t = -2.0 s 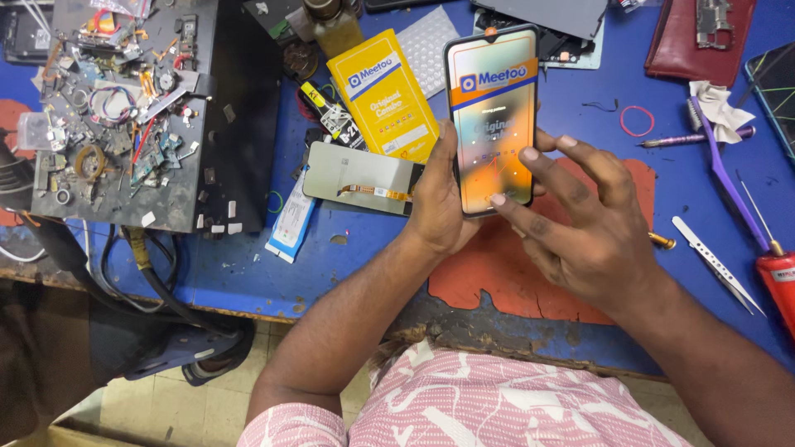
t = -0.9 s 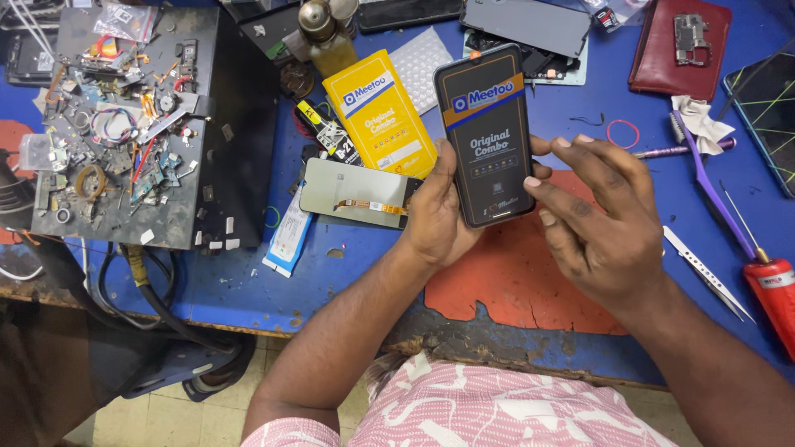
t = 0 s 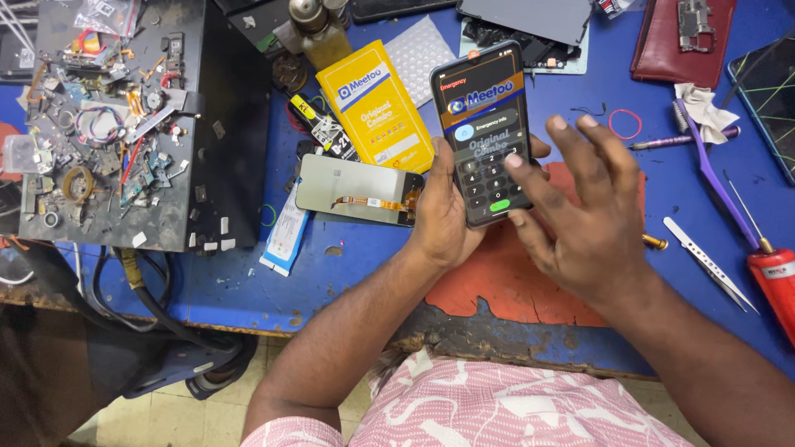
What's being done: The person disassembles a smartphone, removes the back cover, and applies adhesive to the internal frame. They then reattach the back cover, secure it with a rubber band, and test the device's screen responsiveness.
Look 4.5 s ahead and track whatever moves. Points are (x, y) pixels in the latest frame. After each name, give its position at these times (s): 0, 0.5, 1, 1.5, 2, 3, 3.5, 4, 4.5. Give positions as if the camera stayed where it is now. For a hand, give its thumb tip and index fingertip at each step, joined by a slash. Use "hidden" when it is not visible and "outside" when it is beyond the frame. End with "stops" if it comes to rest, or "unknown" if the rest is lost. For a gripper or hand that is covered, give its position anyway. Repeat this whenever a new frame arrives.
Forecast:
smartphone with open back: (483, 134) (479, 133) (470, 130) (463, 125) (466, 127) (543, 122) (484, 219) (566, 217) (554, 233)
left hand: (434, 140)/(509, 137) (431, 141)/(498, 140) (419, 135)/(500, 138) (405, 133)/(496, 130) (409, 132)/(496, 125) (461, 135)/(515, 103) (467, 214)/(465, 184) (458, 184)/(459, 167) (420, 187)/(427, 167)
right hand: (511, 207)/(510, 159) (500, 216)/(490, 174) (499, 222)/(486, 187) (506, 222)/(485, 191) (521, 211)/(512, 180) (532, 193)/(543, 161) (508, 264)/(504, 241) (576, 263)/(579, 223) (592, 250)/(587, 239)

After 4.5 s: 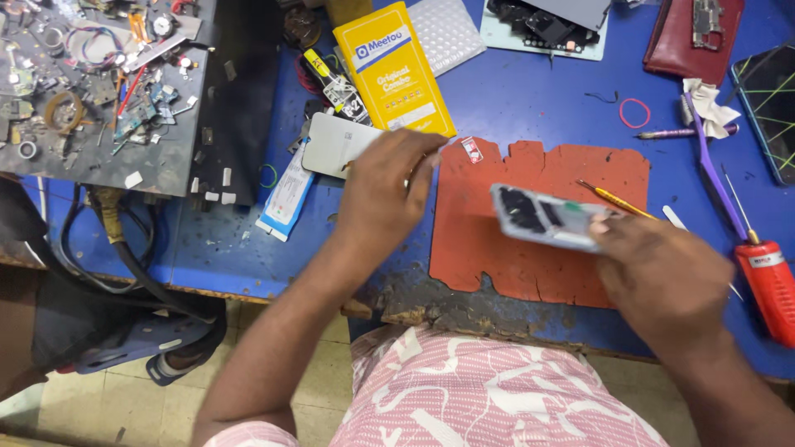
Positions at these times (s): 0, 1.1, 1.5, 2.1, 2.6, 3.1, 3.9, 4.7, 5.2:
smartphone with open back: (559, 220) (539, 252) (539, 252) (539, 252) (539, 252) (539, 252) (539, 252) (520, 242) (525, 217)
SIM tray with red SIM card: (472, 150) (478, 156) (516, 167) (530, 175) (522, 178) (523, 182) (546, 199) (608, 183) (621, 166)
left hand: (436, 165)/(445, 144) (466, 151)/(477, 133) (508, 165)/(502, 161) (514, 177)/(514, 173) (506, 181)/(510, 175) (517, 186)/(516, 180) (508, 259)/(512, 181) (483, 267)/(478, 248) (555, 219)/(546, 201)
right hand: (605, 239)/(604, 227) (486, 160)/(488, 146) (522, 168)/(515, 161) (533, 181)/(522, 168) (548, 176)/(536, 167) (531, 183)/(524, 169) (552, 214)/(538, 184) (602, 197)/(606, 168) (604, 178)/(626, 142)

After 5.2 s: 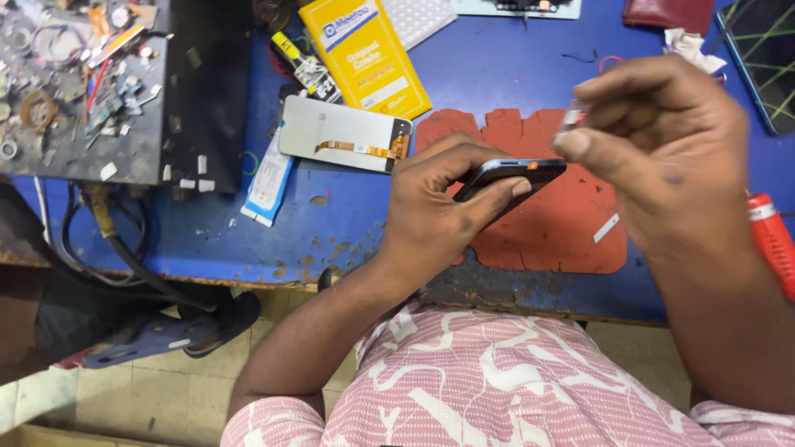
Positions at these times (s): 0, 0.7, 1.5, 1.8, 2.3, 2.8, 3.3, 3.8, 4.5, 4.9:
smartphone with open back: (507, 189) (505, 181) (506, 177) (506, 179) (507, 184) (510, 184) (496, 177) (494, 177) (475, 173) (502, 138)
SIM tray with red SIM card: (573, 120) (531, 118) (525, 119) (520, 125) (516, 141) hidden hidden hidden hidden hidden
left hand: (524, 186)/(514, 168) (527, 168)/(520, 154) (531, 158)/(520, 140) (521, 158)/(517, 140) (523, 171)/(519, 153) (522, 177)/(523, 160) (506, 155)/(501, 133) (501, 157)/(500, 131) (482, 162)/(478, 141) (435, 130)/(498, 118)
right hand: (572, 139)/(593, 97) (536, 132)/(548, 101) (534, 120)/(547, 109) (539, 139)/(537, 122) (532, 166)/(537, 140) (537, 162)/(538, 141) (600, 130)/(611, 95) (524, 199)/(520, 168) (530, 206)/(539, 169) (539, 182)/(581, 133)

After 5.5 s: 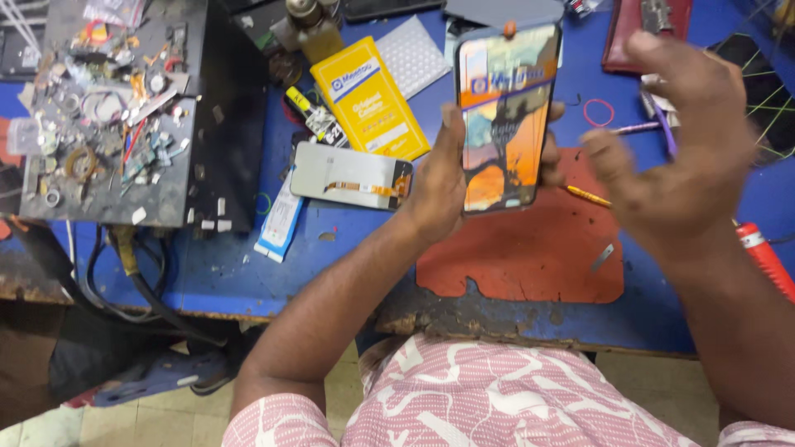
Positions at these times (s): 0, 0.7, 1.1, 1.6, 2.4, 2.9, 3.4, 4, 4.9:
smartphone with open back: (504, 120) (481, 132) (468, 123) (461, 121) (427, 117) (406, 111) (413, 115) (475, 141) (486, 145)
left hand: (445, 104)/(546, 118) (424, 124)/(512, 126) (410, 122)/(506, 123) (406, 133)/(494, 112) (372, 131)/(466, 100) (353, 132)/(442, 91) (360, 137)/(452, 102) (424, 158)/(480, 134) (444, 159)/(479, 133)
right hand: (573, 131)/(640, 48) (525, 197)/(529, 161) (516, 198)/(515, 157) (489, 211)/(484, 163) (480, 223)/(463, 184) (476, 222)/(461, 187) (476, 221)/(457, 185) (497, 185)/(497, 124) (502, 180)/(495, 131)

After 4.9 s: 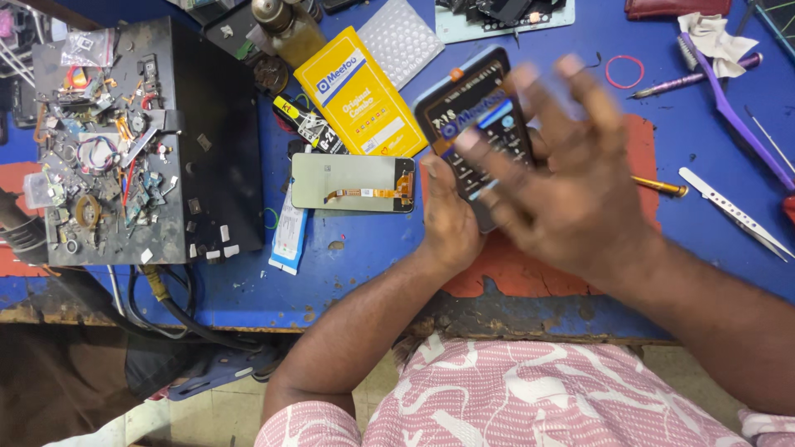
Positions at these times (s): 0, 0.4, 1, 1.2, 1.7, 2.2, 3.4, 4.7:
smartphone with open back: (479, 137) (425, 114) (412, 111) (433, 113) (485, 126) (496, 134) (491, 130) (489, 149)
left hand: (430, 161)/(472, 121) (357, 146)/(461, 96) (341, 138)/(451, 81) (359, 124)/(475, 89) (414, 117)/(509, 124) (422, 121)/(524, 125) (432, 133)/(519, 111) (469, 159)/(462, 138)
right hand: (498, 178)/(479, 129) (484, 209)/(455, 182) (530, 176)/(518, 156) (516, 204)/(491, 195) (525, 187)/(498, 175) (543, 163)/(538, 111) (534, 158)/(493, 147) (556, 162)/(561, 142)

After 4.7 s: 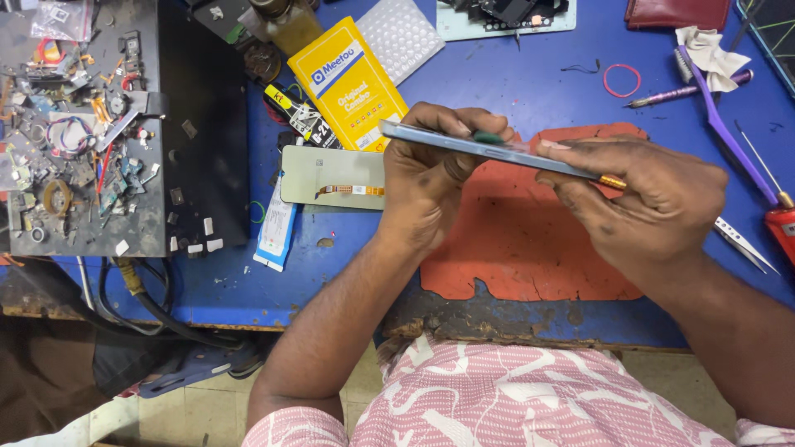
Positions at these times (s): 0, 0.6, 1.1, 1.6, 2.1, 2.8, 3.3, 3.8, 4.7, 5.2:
smartphone with open back: (491, 150) (475, 121) (476, 141) (529, 139) (528, 221) (522, 231) (518, 226) stops
blue and white adhesive tube: (277, 228) (277, 228) (277, 228) (277, 228) (277, 228) (277, 228) (300, 189) (284, 216) (516, 253) (587, 199)
small white tube cap: hidden hidden hidden hidden hidden hidden hidden (277, 173) (422, 265) (340, 252)
left hand: (475, 158)/(467, 136) (460, 128)/(460, 103) (428, 115)/(433, 152) (461, 142)/(449, 119) (360, 173)/(362, 148) (482, 264)/(482, 195) (299, 212)/(278, 166) (304, 231)/(253, 192) (432, 264)/(422, 259) (336, 246)/(346, 249)
right hand: (558, 165)/(565, 146) (533, 157)/(524, 130) (536, 162)/(519, 143) (571, 139)/(581, 127) (575, 240)/(567, 230) (556, 265)/(552, 210) (596, 228)/(612, 193) (623, 226)/(636, 208) (549, 255)/(564, 228) (633, 190)/(630, 177)

